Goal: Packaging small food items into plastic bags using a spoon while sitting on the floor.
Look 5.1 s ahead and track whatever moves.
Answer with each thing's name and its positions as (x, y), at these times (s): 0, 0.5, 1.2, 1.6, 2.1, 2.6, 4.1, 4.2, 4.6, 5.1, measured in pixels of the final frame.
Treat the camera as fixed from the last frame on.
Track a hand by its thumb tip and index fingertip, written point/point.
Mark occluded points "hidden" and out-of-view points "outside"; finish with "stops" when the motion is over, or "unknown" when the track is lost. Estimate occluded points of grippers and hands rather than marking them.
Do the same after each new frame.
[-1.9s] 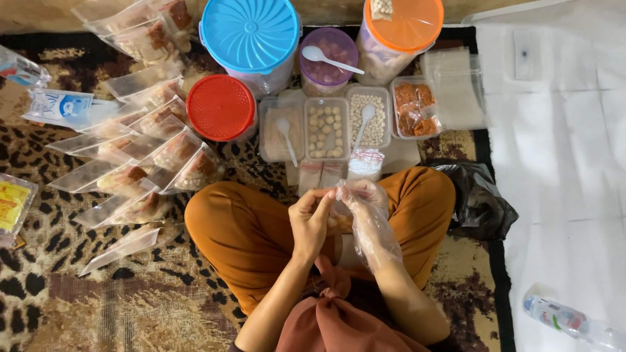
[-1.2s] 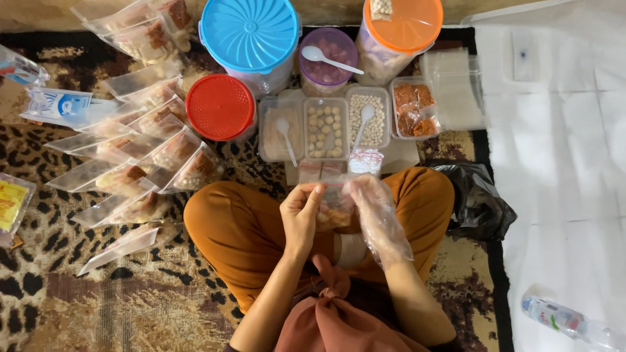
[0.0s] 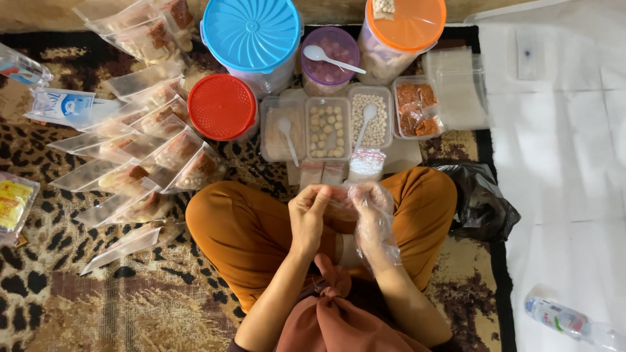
small zip bag of yellow snacks: (337, 207) (342, 198) (332, 189) (371, 131) (403, 5) (407, 5) stops
long clear plastic bag: hidden hidden hidden hidden hidden hidden (477, 81) (470, 81) (462, 83) (461, 86)
left hand: (334, 186)/(339, 193) (349, 214)/(345, 197) (334, 201)/(322, 169) (313, 169)/(306, 149) (304, 145)/(306, 144) (307, 146)/(310, 147) (356, 129)/(359, 131) (356, 132)/(359, 134) (347, 139)/(350, 141) (338, 144)/(342, 147)
right hand: (343, 183)/(345, 194) (366, 172)/(358, 183) (359, 183)/(361, 165) (379, 125)/(397, 101) outside outside (509, 104)/(506, 101) (494, 107)/(492, 103) (481, 108)/(477, 107) (481, 104)/(487, 108)

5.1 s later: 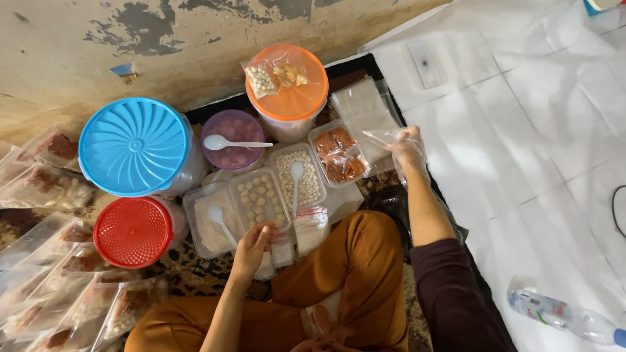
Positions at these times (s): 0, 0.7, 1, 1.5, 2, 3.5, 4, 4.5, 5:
long clear plastic bag: (370, 123) (362, 137) (258, 227) (276, 323) (280, 335) (280, 351) (285, 340) (291, 333) (288, 324)
left hand: (266, 227)/(273, 225) (270, 237)/(283, 224) (249, 243)/(258, 226) (261, 319)/(257, 291) outside/(252, 307) outside/(255, 330) (253, 345)/(255, 318) (274, 344)/(265, 322) (254, 328)/(256, 328)
right hand: (393, 135)/(401, 136) (375, 200)/(361, 198) (274, 300)/(262, 289) (251, 311)/(251, 302) (261, 325)/(258, 326) outside outside (256, 341)/(259, 342) (259, 339)/(260, 331)

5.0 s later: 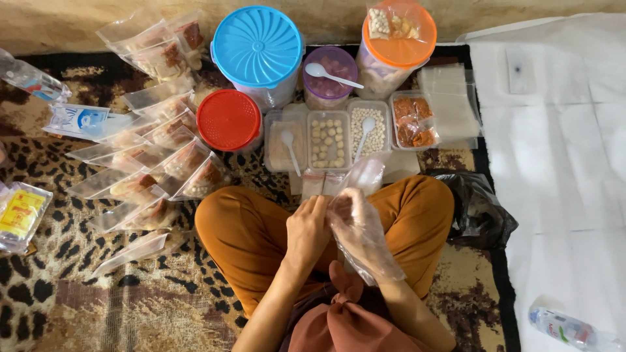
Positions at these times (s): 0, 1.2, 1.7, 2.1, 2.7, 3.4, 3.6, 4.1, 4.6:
long clear plastic bag: (357, 210) (348, 205) (330, 177) (361, 187) (378, 193) (372, 229) (370, 233) (369, 236) (360, 252)
left hand: (326, 206)/(327, 208) (322, 204)/(318, 209) (326, 209)/(324, 228) (344, 228)/(345, 240) (368, 244)/(369, 255) (324, 188)/(327, 181) (322, 192)/(326, 193) (316, 197)/(320, 205) (320, 193)/(330, 205)
right hand: (330, 214)/(334, 206) (324, 210)/(331, 204) (344, 221)/(327, 209) (359, 164)/(359, 152) (378, 139)/(362, 140) (342, 179)/(329, 187) (347, 196)/(335, 193) (349, 198)/(339, 199) (331, 214)/(320, 218)

